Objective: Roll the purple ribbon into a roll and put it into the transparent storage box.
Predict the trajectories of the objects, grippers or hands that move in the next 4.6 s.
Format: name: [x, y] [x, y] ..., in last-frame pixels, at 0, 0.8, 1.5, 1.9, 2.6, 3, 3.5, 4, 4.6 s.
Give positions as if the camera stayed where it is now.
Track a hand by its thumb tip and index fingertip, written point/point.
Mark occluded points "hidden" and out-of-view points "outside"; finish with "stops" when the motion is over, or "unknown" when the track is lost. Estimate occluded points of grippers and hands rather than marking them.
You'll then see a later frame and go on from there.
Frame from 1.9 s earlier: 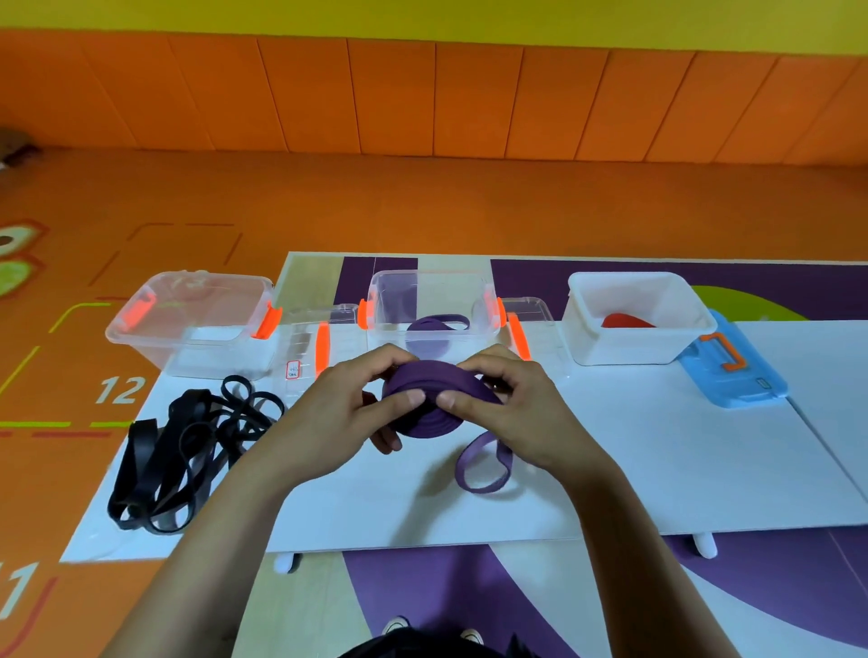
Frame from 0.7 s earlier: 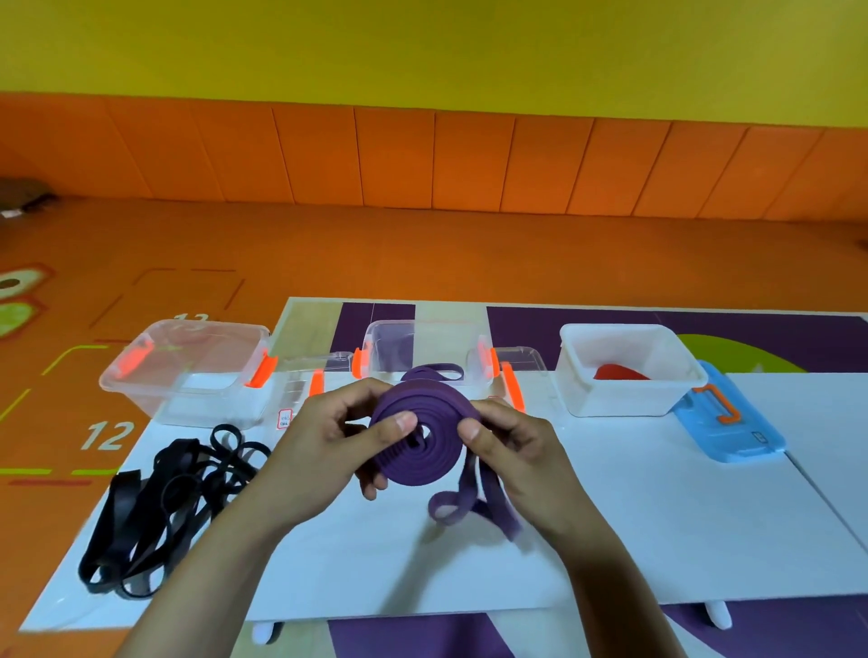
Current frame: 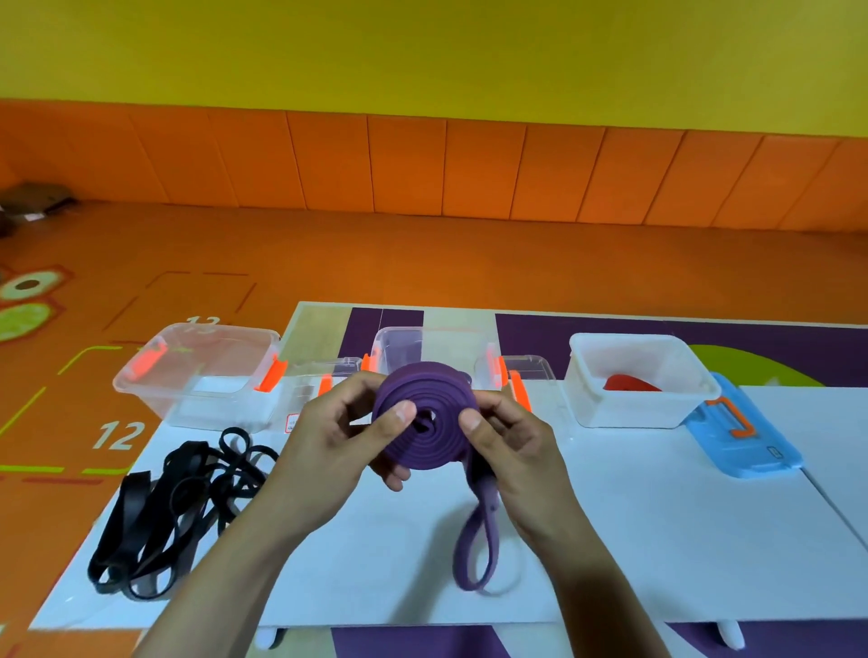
purple ribbon: [426, 419] [413, 461] [412, 425] [433, 422] [425, 436] [419, 417] [372, 379] [350, 373] [387, 395]
left hand: [407, 409]/[408, 405] [430, 424]/[430, 426] [425, 380]/[401, 394] [418, 390]/[421, 398] [414, 397]/[404, 420] [413, 381]/[403, 387] [350, 346]/[346, 359] [329, 346]/[325, 351] [377, 377]/[367, 378]
right hand: [464, 414]/[449, 402] [438, 441]/[432, 426] [454, 397]/[437, 388] [474, 424]/[463, 420] [458, 411]/[445, 400] [471, 429]/[456, 406] [486, 541]/[460, 524] [468, 542]/[471, 529] [523, 504]/[530, 505]

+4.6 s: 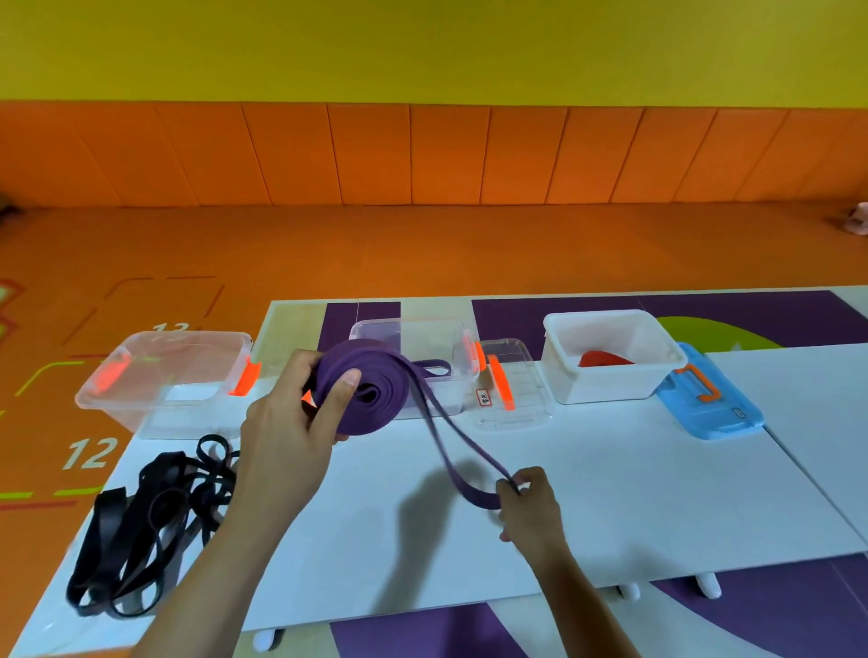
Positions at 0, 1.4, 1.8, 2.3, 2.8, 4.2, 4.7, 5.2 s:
purple ribbon: [364, 389] [418, 411] [397, 471] [413, 418] [411, 477] [403, 345] [409, 367] [410, 370]
left hand: [349, 372]/[340, 374] [389, 411]/[394, 408] [389, 450]/[387, 432] [385, 423]/[377, 422] [392, 446]/[390, 449] [385, 345]/[382, 335] [394, 366]/[392, 377] [401, 374]/[400, 376]
right hand: [506, 484]/[512, 484] [453, 413]/[438, 407] [428, 455]/[422, 448] [449, 407]/[437, 411] [429, 435]/[422, 441] [418, 344]/[422, 330] [412, 357]/[421, 363] [420, 366]/[437, 349]

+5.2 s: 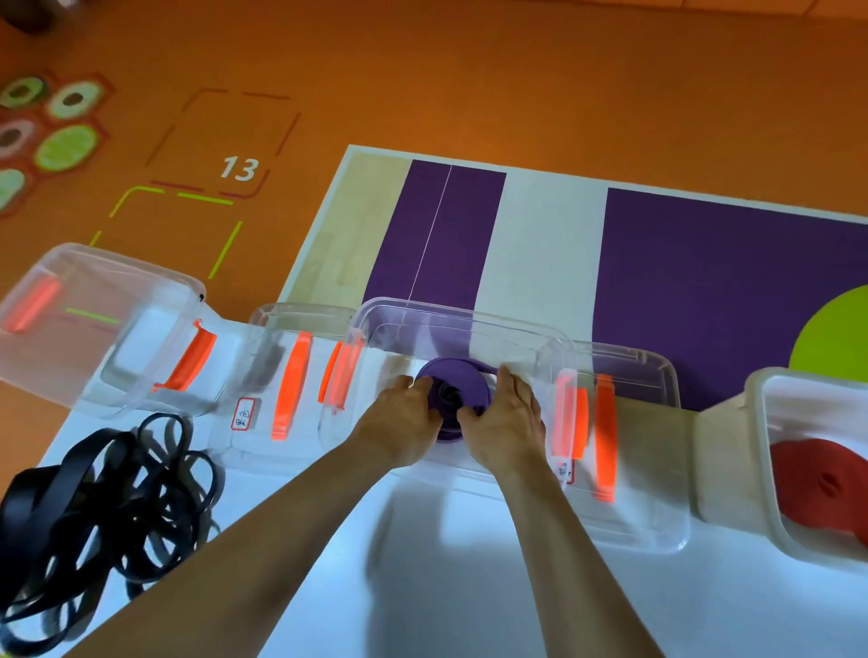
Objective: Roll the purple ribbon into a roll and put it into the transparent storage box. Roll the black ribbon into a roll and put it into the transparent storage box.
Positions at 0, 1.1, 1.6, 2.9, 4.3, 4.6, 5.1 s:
narrow black ribbon: [165, 486] [165, 486] [162, 499] outside outside outside [116, 651]
left hand: [427, 412]/[429, 402] [96, 639]/[116, 602] [29, 635]/[55, 570] outside/[43, 612] outside outside outside
right hand: [465, 405]/[508, 365] [162, 619]/[182, 569] [95, 580]/[159, 511] outside outside/[264, 651] outside outside

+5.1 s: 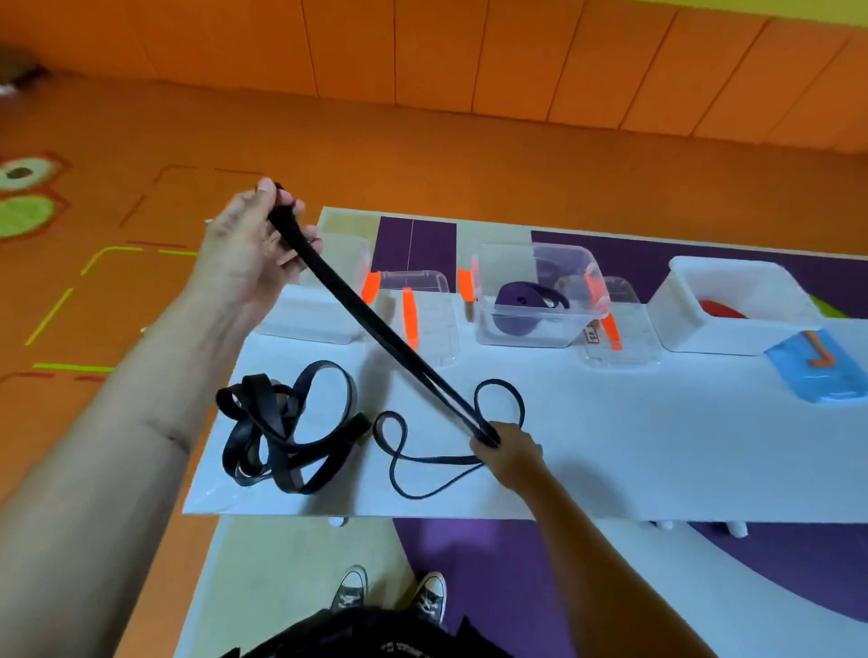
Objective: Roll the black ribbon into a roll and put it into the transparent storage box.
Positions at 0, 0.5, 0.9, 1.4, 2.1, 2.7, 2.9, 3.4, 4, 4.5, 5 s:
narrow black ribbon: [434, 384] [515, 372] [526, 342] [443, 437] [389, 446] [382, 456] [376, 460] [372, 400] [362, 340] [357, 332] [352, 331]
left hand: [274, 184]/[291, 203] [254, 268]/[264, 280] [265, 290]/[277, 307] [317, 320]/[333, 342] [351, 340]/[334, 331] [353, 343]/[359, 318] [351, 344]/[361, 318] [340, 339]/[348, 314] [336, 321]/[349, 335] [339, 332]/[347, 328] [352, 339]/[358, 340]
right hand: [472, 442]/[482, 451] [635, 407]/[630, 400] [670, 321]/[670, 302] [550, 410]/[550, 386] [371, 345]/[349, 356] [359, 357]/[342, 349] [358, 358]/[345, 349] [367, 341]/[351, 373] [360, 342]/[338, 321] [346, 344]/[340, 315] [352, 347]/[342, 321]

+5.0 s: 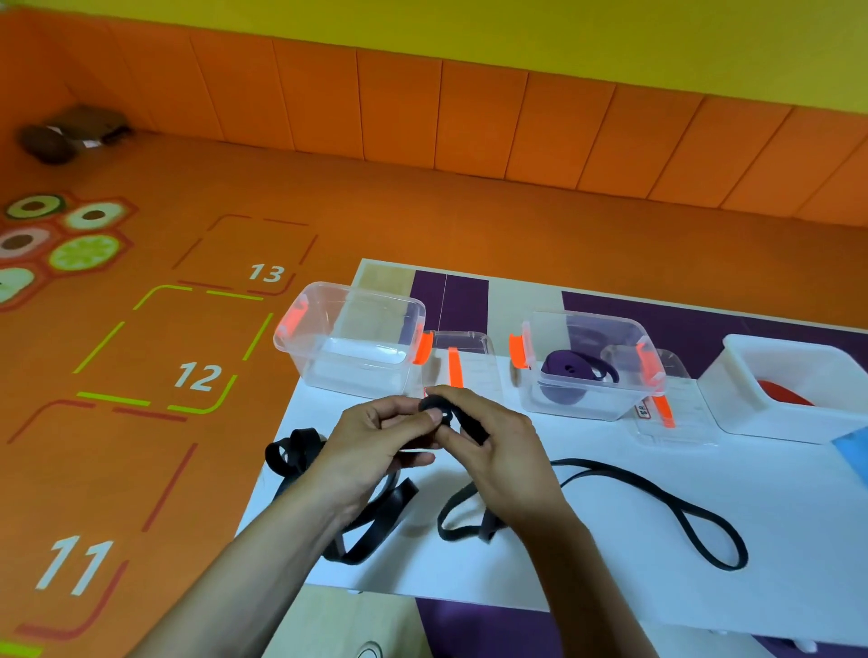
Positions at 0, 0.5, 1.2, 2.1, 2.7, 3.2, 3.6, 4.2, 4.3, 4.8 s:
narrow black ribbon: [442, 410] [448, 401] [442, 407] [441, 393] [429, 399] [438, 373] [449, 386] [459, 390] [468, 389] [464, 413]
left hand: [436, 416]/[439, 416] [445, 404]/[452, 399] [431, 404]/[438, 396] [429, 391]/[434, 384] [438, 399]/[442, 396] [440, 376]/[445, 359] [448, 395]/[454, 381] [453, 394]/[447, 392] [469, 402]/[450, 395] [464, 413]/[468, 402]
right hand: [436, 424]/[427, 397] [430, 423]/[439, 392] [424, 428]/[432, 383] [425, 422]/[447, 395] [425, 426]/[433, 355] [458, 381]/[445, 370] [459, 401]/[448, 393] [481, 404]/[469, 390] [488, 401]/[469, 382] [477, 418]/[475, 401]

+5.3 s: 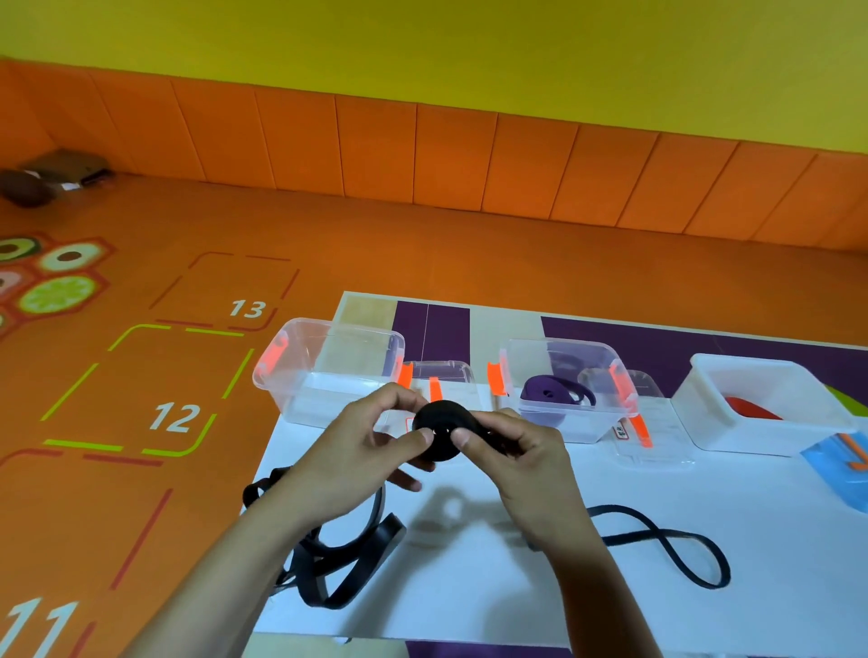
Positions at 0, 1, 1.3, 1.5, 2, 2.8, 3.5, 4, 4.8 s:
narrow black ribbon: [442, 429] [446, 420] [449, 417] [438, 441] [447, 419] [446, 434] [451, 423] [423, 434] [421, 426]
left hand: [427, 430]/[428, 419] [423, 416]/[423, 405] [427, 413]/[430, 408] [437, 431]/[440, 423] [427, 413]/[433, 401] [435, 422]/[437, 413] [427, 419]/[430, 417] [420, 417]/[427, 418] [422, 414]/[428, 409]
right hand: [456, 433]/[449, 416] [465, 422]/[458, 420] [469, 414]/[459, 409] [454, 438]/[446, 428] [467, 431]/[459, 418] [468, 438]/[463, 429] [478, 416]/[465, 408] [463, 431]/[448, 427] [470, 431]/[462, 404]

